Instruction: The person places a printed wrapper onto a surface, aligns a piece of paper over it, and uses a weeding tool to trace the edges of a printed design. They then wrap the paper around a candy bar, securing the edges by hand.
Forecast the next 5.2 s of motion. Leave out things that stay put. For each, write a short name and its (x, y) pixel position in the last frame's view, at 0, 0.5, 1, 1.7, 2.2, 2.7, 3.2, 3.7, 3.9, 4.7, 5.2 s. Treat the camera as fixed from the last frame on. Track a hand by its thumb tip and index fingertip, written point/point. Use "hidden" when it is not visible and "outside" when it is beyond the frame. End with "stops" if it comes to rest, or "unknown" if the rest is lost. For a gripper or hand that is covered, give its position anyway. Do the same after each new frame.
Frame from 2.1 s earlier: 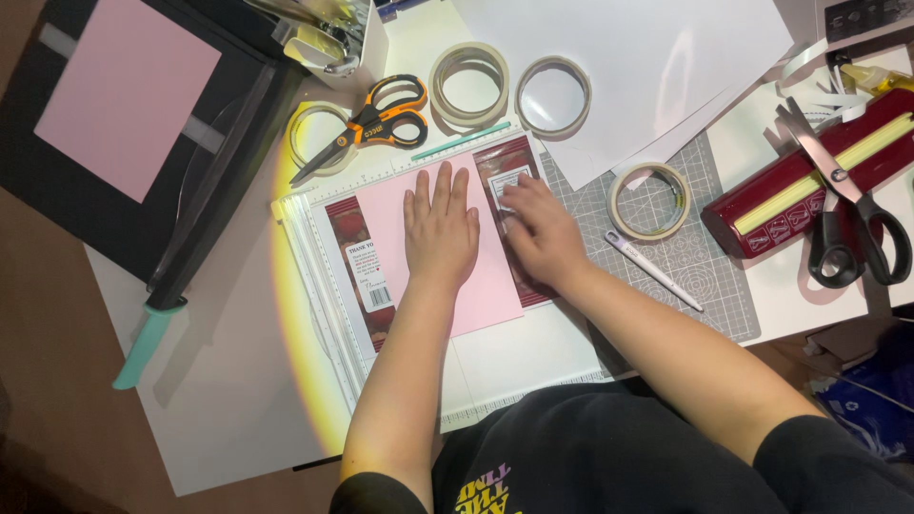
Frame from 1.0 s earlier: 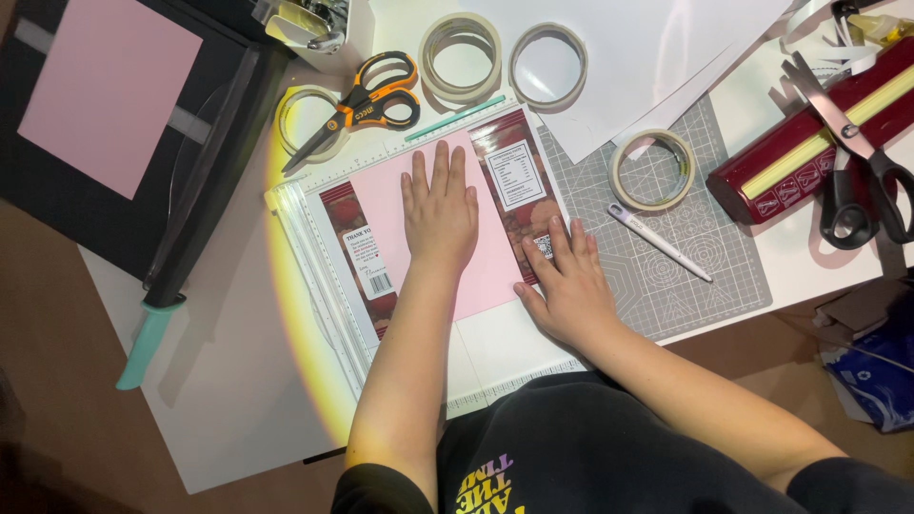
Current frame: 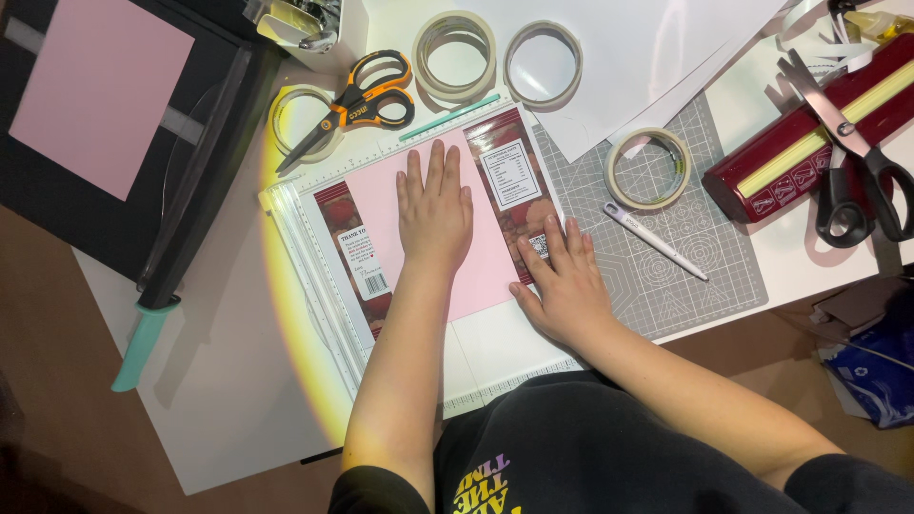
white pen-shaped weeding tool: (654, 241) (654, 241) (654, 241) (654, 241) (654, 241) (654, 241) (634, 226) (627, 232) (656, 240) (493, 236) (492, 235)
right hand: (513, 286)/(520, 241) (512, 288)/(519, 241) (512, 287)/(519, 240) (519, 293)/(532, 233) (512, 292)/(533, 236) (513, 292)/(533, 236) (609, 257)/(620, 237) (648, 270)/(653, 266) (591, 234)/(601, 223) (465, 226)/(471, 207) (468, 225)/(469, 202)

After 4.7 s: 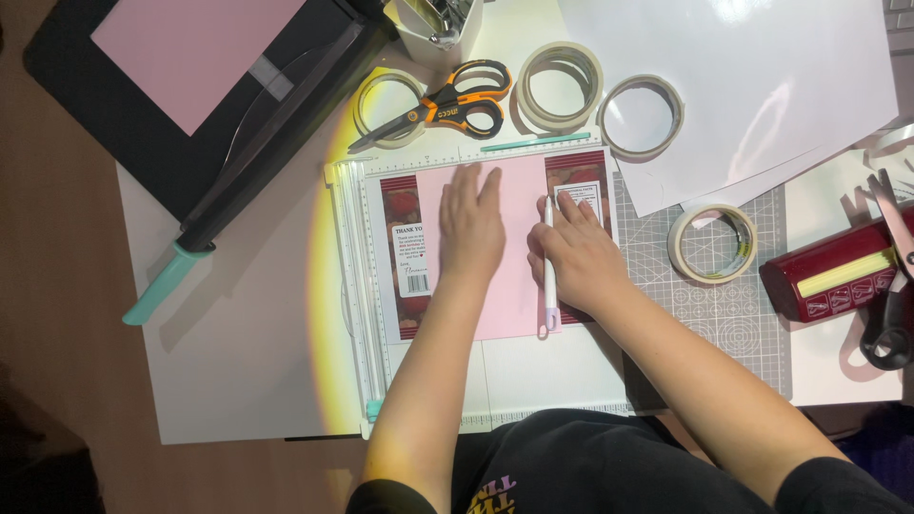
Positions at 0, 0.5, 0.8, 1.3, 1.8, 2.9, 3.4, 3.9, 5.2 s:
white pen-shaped weeding tool: (550, 267) (549, 266) (549, 263) (549, 262) (550, 264) (548, 264) (548, 265) (548, 265) (653, 209)
left hand: (485, 203)/(495, 173) (478, 198)/(403, 183) (477, 197)/(404, 182) (462, 200)/(406, 178) (462, 289)/(405, 265) (526, 210)/(534, 174) (528, 212)/(533, 173) (527, 210)/(534, 173) (543, 220)/(532, 174)
right hand: (527, 250)/(537, 234) (529, 250)/(537, 228) (528, 249)/(537, 228) (530, 249)/(536, 228) (529, 251)/(537, 230) (531, 250)/(538, 226) (531, 250)/(538, 224) (532, 251)/(537, 224) (609, 186)/(589, 168)

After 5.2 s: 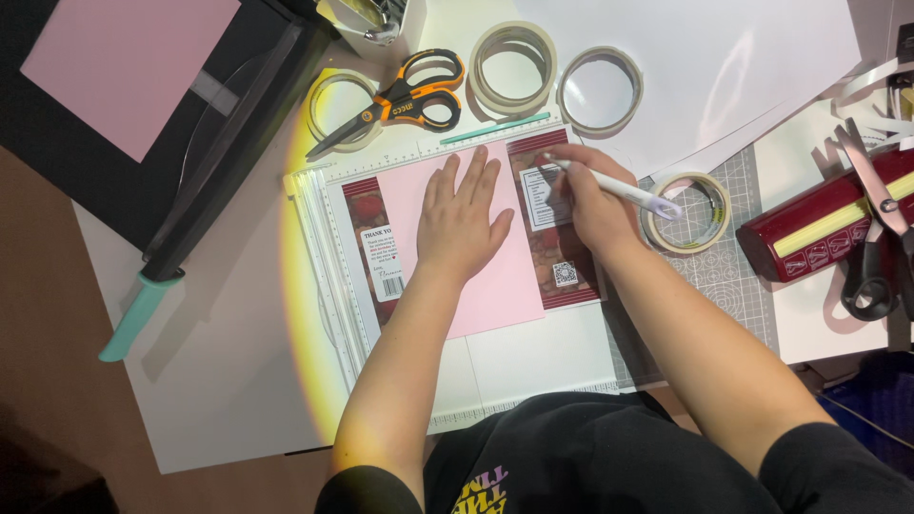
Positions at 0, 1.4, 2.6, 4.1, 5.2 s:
white pen-shaped weeding tool: (617, 187) (555, 209) (571, 270) (598, 376) (542, 189)
right hand: (569, 168)/(549, 152) (527, 188)/(533, 181) (536, 247)/(544, 238) (556, 339)/(562, 336) (525, 171)/(527, 160)

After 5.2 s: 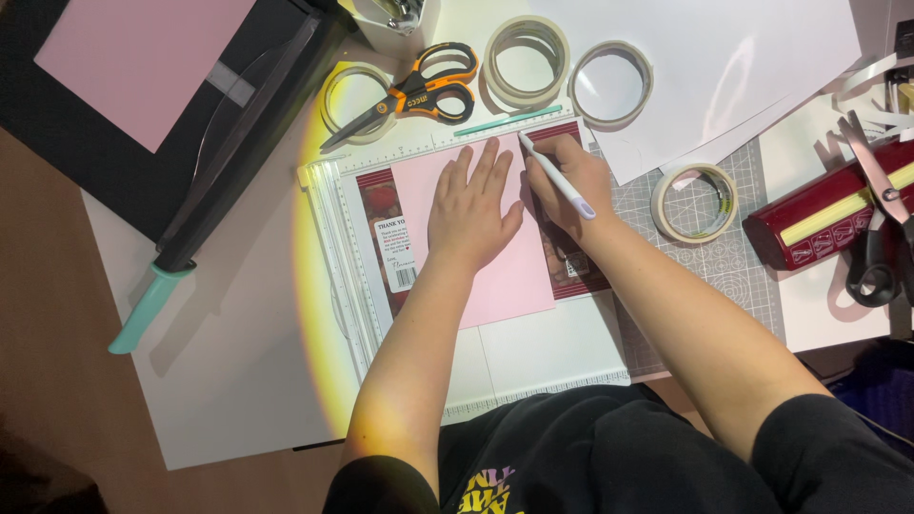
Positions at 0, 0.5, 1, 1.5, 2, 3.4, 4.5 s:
dark red printed wrapper sheet with white back: (561, 246) (561, 246) (561, 246) (561, 246) (561, 246) (614, 237) (606, 311)
pink paper sheet: (473, 234) (473, 234) (473, 234) (473, 234) (473, 234) (515, 267) (621, 406)
white pen-shaped weeding tool: (558, 177) (572, 220) (624, 369) (707, 337) (750, 279) (879, 369) (879, 369)
left hand: (519, 204)/(507, 155) (518, 204)/(507, 155) (521, 204)/(509, 156) (523, 207)/(511, 157) (515, 203)/(506, 160) (570, 288)/(550, 240) (492, 318)/(501, 298)
right hand: (538, 162)/(540, 151) (541, 199)/(548, 194) (576, 333)/(578, 327) (694, 296)/(694, 279) (743, 290)/(757, 274) (619, 211)/(565, 207) (680, 272)/(713, 235)

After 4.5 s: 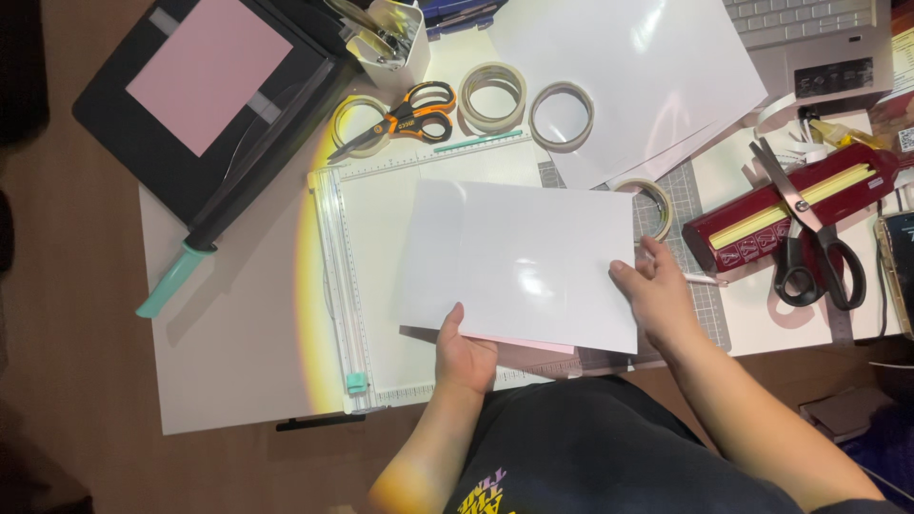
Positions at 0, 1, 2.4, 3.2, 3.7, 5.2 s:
dark red printed wrapper sheet with white back: (520, 264) (641, 255) (695, 253) (680, 252) (664, 251) (587, 281)
pink paper sheet: (531, 344) (449, 277) stops
white paper trimmer board: (400, 274) (400, 274) (400, 274) (432, 276) (390, 295) (372, 296)
left hand: (455, 303)/(469, 292) (423, 318)/(377, 297) (560, 289)/(554, 245) (544, 292)/(540, 252) (510, 307)/(502, 266) (589, 330)/(564, 279)
right hand: (619, 268)/(652, 240) (745, 254)/(749, 238) (810, 248)/(812, 230) (793, 240)/(798, 220) (771, 239)/(776, 217) (635, 232)/(628, 225)

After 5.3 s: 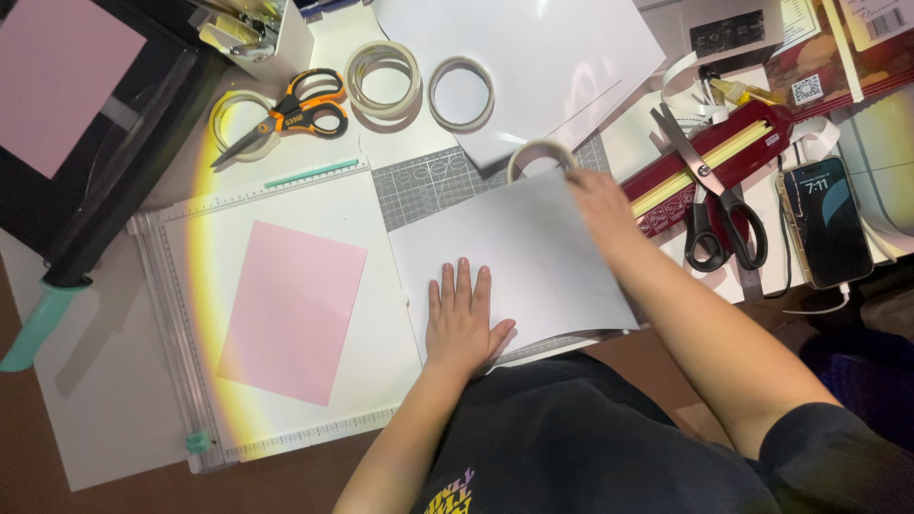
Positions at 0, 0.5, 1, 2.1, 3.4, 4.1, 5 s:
dark red printed wrapper sheet with white back: (511, 267) (504, 267) (504, 267) (504, 267) (504, 267) (533, 232) (506, 252)
white pen-shaped weeding tool: hidden hidden (582, 266) (607, 153) (601, 176) stops
roll of tape: (543, 170) (597, 124) stops
left hand: (514, 320)/(484, 269) (527, 325)/(503, 275) (529, 328)/(508, 277) (533, 332)/(513, 274) (541, 337)/(524, 276) (542, 338)/(527, 278) (547, 263)/(535, 218)
right hand: (570, 198)/(559, 189) (593, 182)/(602, 157) (614, 272)/(624, 275) (665, 173)/(675, 173) (594, 268)/(620, 255) (636, 240)/(641, 237) (641, 247)/(612, 246)

